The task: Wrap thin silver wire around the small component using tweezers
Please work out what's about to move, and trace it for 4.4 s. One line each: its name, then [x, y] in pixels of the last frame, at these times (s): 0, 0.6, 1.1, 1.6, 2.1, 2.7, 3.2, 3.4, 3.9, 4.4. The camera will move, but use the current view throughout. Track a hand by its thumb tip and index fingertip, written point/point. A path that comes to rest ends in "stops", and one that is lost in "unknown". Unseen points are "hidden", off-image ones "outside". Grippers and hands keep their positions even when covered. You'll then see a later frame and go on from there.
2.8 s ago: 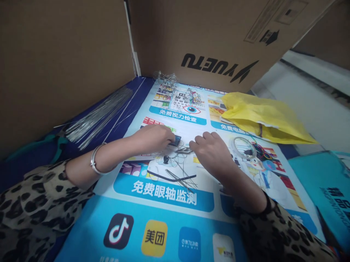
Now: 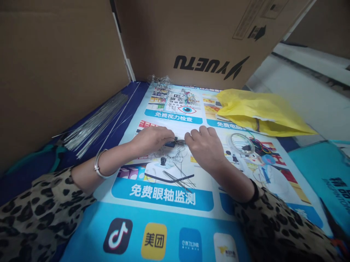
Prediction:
left hand: [169, 139]/[173, 141] [171, 139]/[171, 144] [170, 141]/[171, 145] [173, 141]/[173, 144] [172, 140]/[172, 144] [172, 141]/[173, 144] [175, 143]/[176, 146] [175, 144]/[176, 146] [170, 143]/[171, 146] [172, 150]/[169, 148]
right hand: [192, 138]/[190, 140] [192, 141]/[191, 142] [196, 140]/[194, 142] [193, 144]/[192, 147] [195, 146]/[193, 148] [193, 145]/[191, 146] [193, 142]/[191, 146] [193, 143]/[192, 148] [195, 147]/[194, 149] [195, 148]/[194, 149]

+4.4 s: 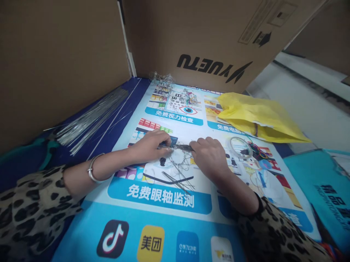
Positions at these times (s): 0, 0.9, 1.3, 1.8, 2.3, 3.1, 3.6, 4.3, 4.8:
left hand: [173, 151]/[169, 148] [173, 150]/[177, 148] [172, 149]/[175, 148] [172, 148]/[175, 148] [174, 150]/[175, 150] [181, 147]/[180, 148] [179, 146]/[176, 149] stops
right hand: [195, 150]/[194, 150] [195, 148]/[194, 149] [194, 148]/[193, 147] [192, 144]/[190, 144] [191, 144]/[191, 145] [192, 144]/[192, 146] [194, 145]/[193, 146] [199, 149]/[198, 150] [197, 148]/[196, 149]

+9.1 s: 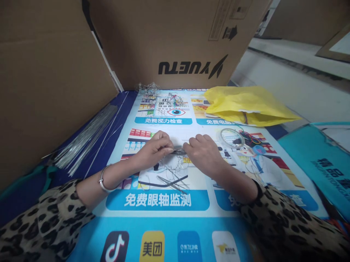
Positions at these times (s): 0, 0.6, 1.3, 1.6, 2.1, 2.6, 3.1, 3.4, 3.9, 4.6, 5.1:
metal tweezers (needle-nose pliers): [181, 152] [181, 153] [183, 151] [184, 152] [183, 152] [184, 152] [183, 153] [182, 153] [182, 154] [182, 152] [190, 149]
small silver wire ring component: [173, 159] [174, 160] [171, 160] [172, 160] [172, 162] [173, 162] [174, 163] [174, 163] [174, 164] [173, 163] [171, 165]
left hand: [173, 149]/[172, 152] [174, 150]/[172, 152] [163, 146]/[168, 145] [164, 152]/[169, 153] [166, 155]/[174, 154] [166, 155]/[172, 156] [169, 156]/[170, 159] [170, 156]/[174, 156] [170, 156]/[173, 158] [170, 154]/[168, 159] [171, 155]/[169, 159]
right hand: [189, 147]/[189, 151] [189, 148]/[189, 151] [191, 149]/[191, 152] [192, 149]/[191, 152] [191, 148]/[191, 151] [190, 147]/[189, 149] [188, 149]/[187, 149] [188, 149]/[189, 151] [188, 149]/[189, 151] [190, 147]/[190, 148] [196, 146]/[193, 144]

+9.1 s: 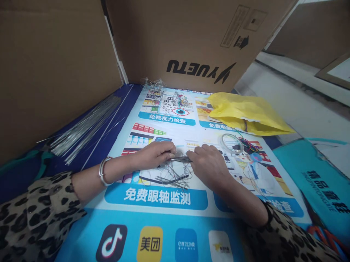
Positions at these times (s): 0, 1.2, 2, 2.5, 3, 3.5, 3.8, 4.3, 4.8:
left hand: [171, 154]/[172, 158] [169, 157]/[170, 160] [168, 156]/[169, 162] [168, 156]/[177, 158] [168, 154]/[177, 156] [179, 156]/[179, 160] [180, 155]/[175, 160] stops

